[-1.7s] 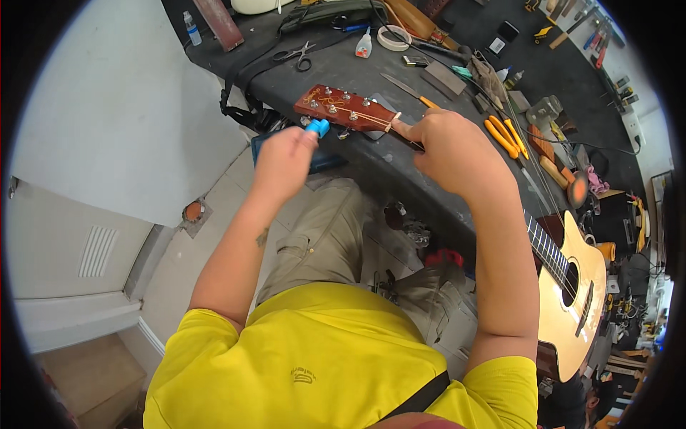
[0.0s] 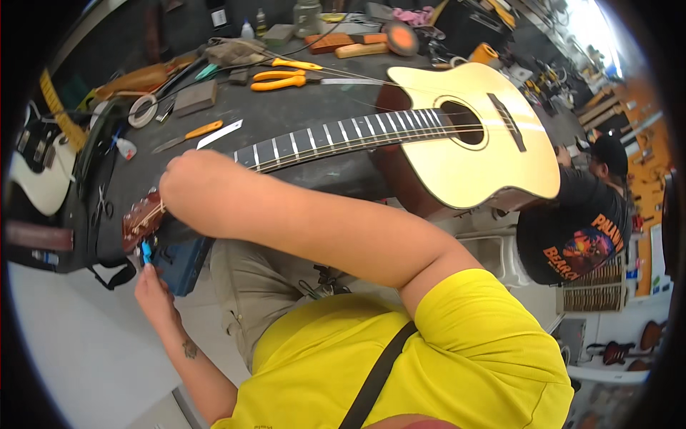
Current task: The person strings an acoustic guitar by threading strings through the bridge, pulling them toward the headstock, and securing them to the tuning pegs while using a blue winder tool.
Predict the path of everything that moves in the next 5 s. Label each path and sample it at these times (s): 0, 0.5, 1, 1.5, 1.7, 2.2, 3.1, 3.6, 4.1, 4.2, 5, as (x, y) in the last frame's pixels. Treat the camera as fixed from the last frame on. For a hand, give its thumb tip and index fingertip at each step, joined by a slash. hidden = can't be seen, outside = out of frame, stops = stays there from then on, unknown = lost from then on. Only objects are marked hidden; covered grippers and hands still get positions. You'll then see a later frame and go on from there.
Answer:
blue string winder: (146, 253) (142, 248) (152, 248) (145, 253) (145, 254) (152, 251) (165, 256) (154, 245) (155, 262) (166, 268) (242, 220)
left hand: (146, 262)/(159, 269) (135, 260)/(149, 262) (158, 254)/(172, 260) (133, 261)/(149, 260) (133, 262)/(149, 261) (144, 258)/(156, 254) (173, 261)/(160, 245) (153, 254)/(148, 244) (155, 276)/(163, 270) (171, 281)/(178, 277) (228, 222)/(214, 172)
right hand: (192, 206)/(188, 198) (196, 206)/(189, 196) (193, 206)/(190, 199) (203, 191)/(196, 183) (203, 190)/(196, 184) (210, 192)/(214, 172) (210, 188)/(218, 171) (206, 194)/(209, 179) (238, 212)/(224, 174) (253, 224)/(240, 185) (478, 148)/(480, 128)

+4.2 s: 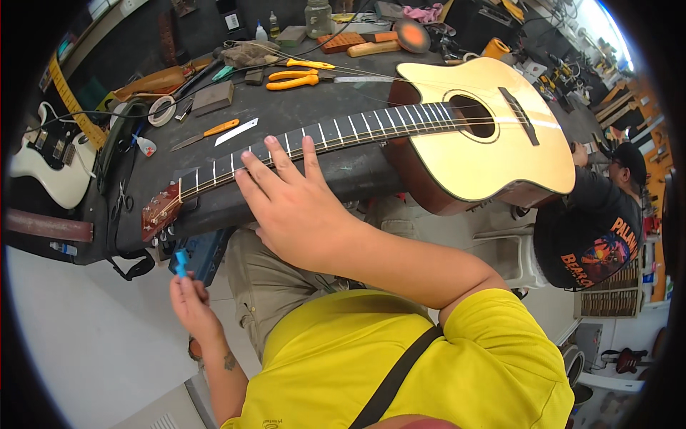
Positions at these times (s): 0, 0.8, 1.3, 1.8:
blue string winder: (181, 263) (252, 213) (241, 219) (254, 248)
left hand: (186, 275)/(193, 272) (239, 216)/(224, 168) (233, 225)/(214, 173) (245, 226)/(234, 186)
right hand: (262, 216)/(248, 179) (484, 135)/(485, 115) (496, 141)/(502, 119) (536, 140)/(547, 126)

